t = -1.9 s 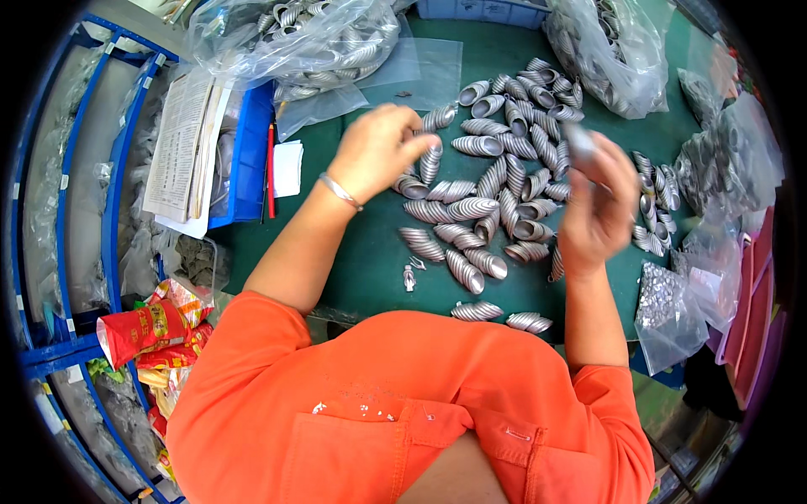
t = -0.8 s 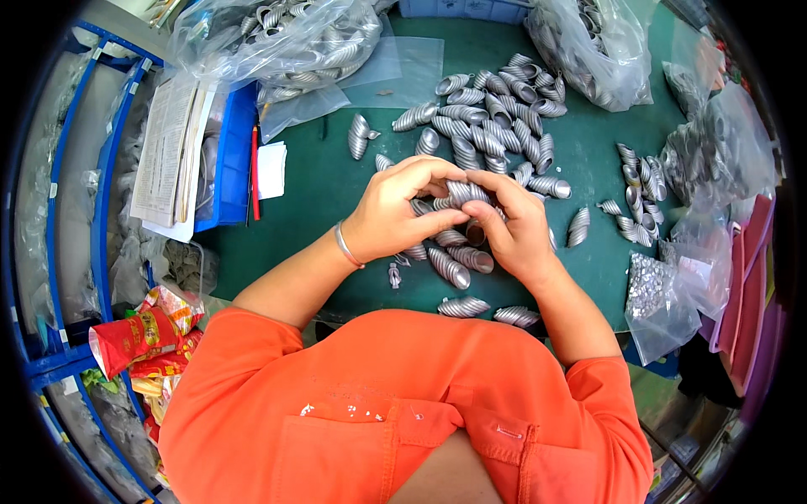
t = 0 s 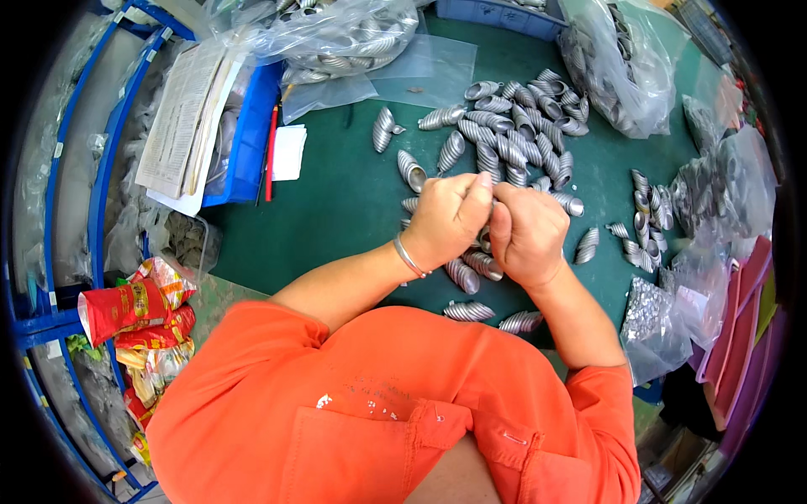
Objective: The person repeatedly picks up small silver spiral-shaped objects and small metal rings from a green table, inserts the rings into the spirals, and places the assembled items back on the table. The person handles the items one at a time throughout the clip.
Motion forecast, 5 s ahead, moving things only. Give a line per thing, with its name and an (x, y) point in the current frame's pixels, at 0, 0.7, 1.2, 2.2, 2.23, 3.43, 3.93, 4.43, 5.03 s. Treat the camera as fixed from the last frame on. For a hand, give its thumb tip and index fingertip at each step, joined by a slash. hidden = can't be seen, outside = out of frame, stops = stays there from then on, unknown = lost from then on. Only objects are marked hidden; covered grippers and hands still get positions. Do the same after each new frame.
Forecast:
silver spiral shell: (484, 189) (483, 179) (504, 211) (509, 219) (514, 218) (378, 30) hidden hidden hidden
silver spiral shell: hidden hidden hidden hidden hidden hidden hidden (514, 154) (526, 182)
left hand: (490, 179)/(483, 207) (469, 163)/(482, 167) (495, 228)/(493, 160) (498, 210)/(503, 197) (500, 218)/(504, 197) (389, 50)/(368, 20) (471, 185)/(489, 153) (506, 177)/(509, 158) (509, 197)/(514, 157)
right hand: (490, 203)/(494, 193) (547, 166)/(540, 157) (510, 228)/(515, 189) (519, 229)/(512, 200) (514, 234)/(518, 198) (535, 214)/(541, 200) (510, 217)/(529, 187) unknown

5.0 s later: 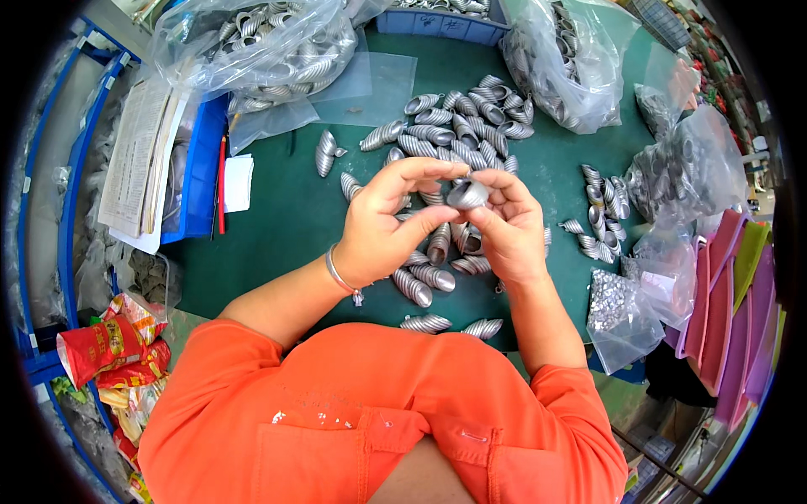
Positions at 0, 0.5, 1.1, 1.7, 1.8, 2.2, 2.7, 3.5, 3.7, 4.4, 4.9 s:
silver spiral shell: (467, 194) (484, 228) hidden hidden hidden hidden hidden hidden hidden hidden hidden
handful of silver spiral shells: hidden hidden hidden hidden hidden hidden hidden hidden (438, 248) (446, 230) (434, 162)
left hand: (449, 212)/(451, 171) (463, 241)/(469, 202) (427, 260)/(433, 219) (399, 180)/(394, 147) (389, 169)/(383, 137) (396, 236)/(391, 189) (370, 258)/(363, 217) (400, 286)/(415, 213) (424, 282)/(439, 229) (435, 244)/(439, 198) (412, 157)/(430, 135)
right hand: (472, 207)/(475, 178) (473, 244)/(491, 207) (679, 157)/(682, 147) (457, 247)/(444, 232) (458, 242)/(443, 228) (433, 198)/(429, 176) (441, 266)/(444, 234) (468, 280)/(476, 234) (460, 264)/(456, 239) (465, 223)/(485, 190) (427, 182)/(437, 146)

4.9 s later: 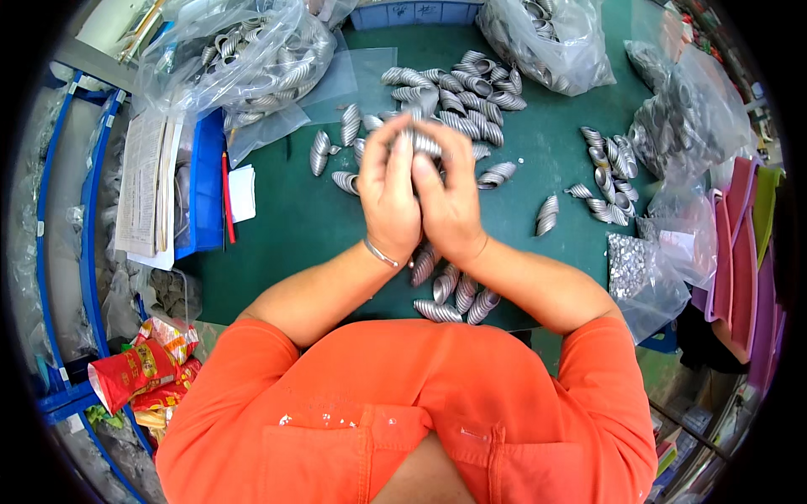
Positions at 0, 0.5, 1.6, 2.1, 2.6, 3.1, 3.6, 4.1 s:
handful of silver spiral shells: hidden hidden (435, 223) (416, 182) hidden hidden hidden hidden
handful of silver spiral shells: hidden hidden hidden hidden hidden (438, 199) (431, 201) (460, 128)
left hand: (395, 140)/(411, 117) (417, 248)/(423, 191) (427, 250)/(431, 210) (387, 172)/(399, 146) (412, 168)/(397, 123) (419, 228)/(412, 188) (423, 210)/(419, 177) (428, 135)/(447, 90)
right hand: (413, 162)/(420, 126) (495, 249)/(488, 199) (440, 252)/(449, 199) (426, 177)/(425, 156) (471, 158)/(483, 124) (444, 224)/(458, 173) (451, 231)/(441, 190) (456, 201)/(473, 83)

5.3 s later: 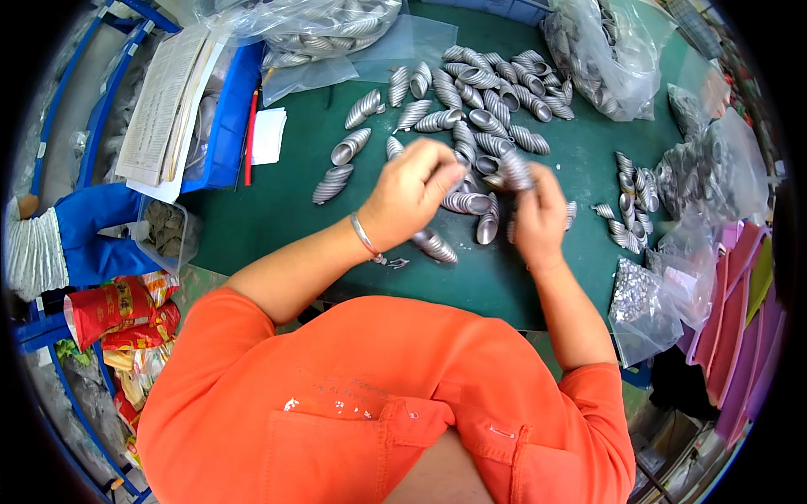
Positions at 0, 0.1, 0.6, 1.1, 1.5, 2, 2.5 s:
silver spiral shell: (514, 170) (583, 131) hidden hidden hidden hidden hidden
silver spiral shell: (459, 164) (451, 132) hidden hidden hidden hidden hidden
handful of silver spiral shells: hidden hidden hidden (506, 77) (506, 77) (482, 89) hidden
left hand: (455, 171)/(449, 168) (448, 144)/(447, 136) (428, 262)/(445, 224) (455, 148)/(460, 112) (503, 84)/(490, 58) (472, 50)/(495, 60) (450, 147)/(460, 122)
right hand: (525, 183)/(518, 170) (572, 157)/(561, 147) (521, 229)/(536, 185) (536, 124)/(543, 104) (512, 87)/(526, 68) (490, 71)/(490, 64) (526, 182)/(525, 153)

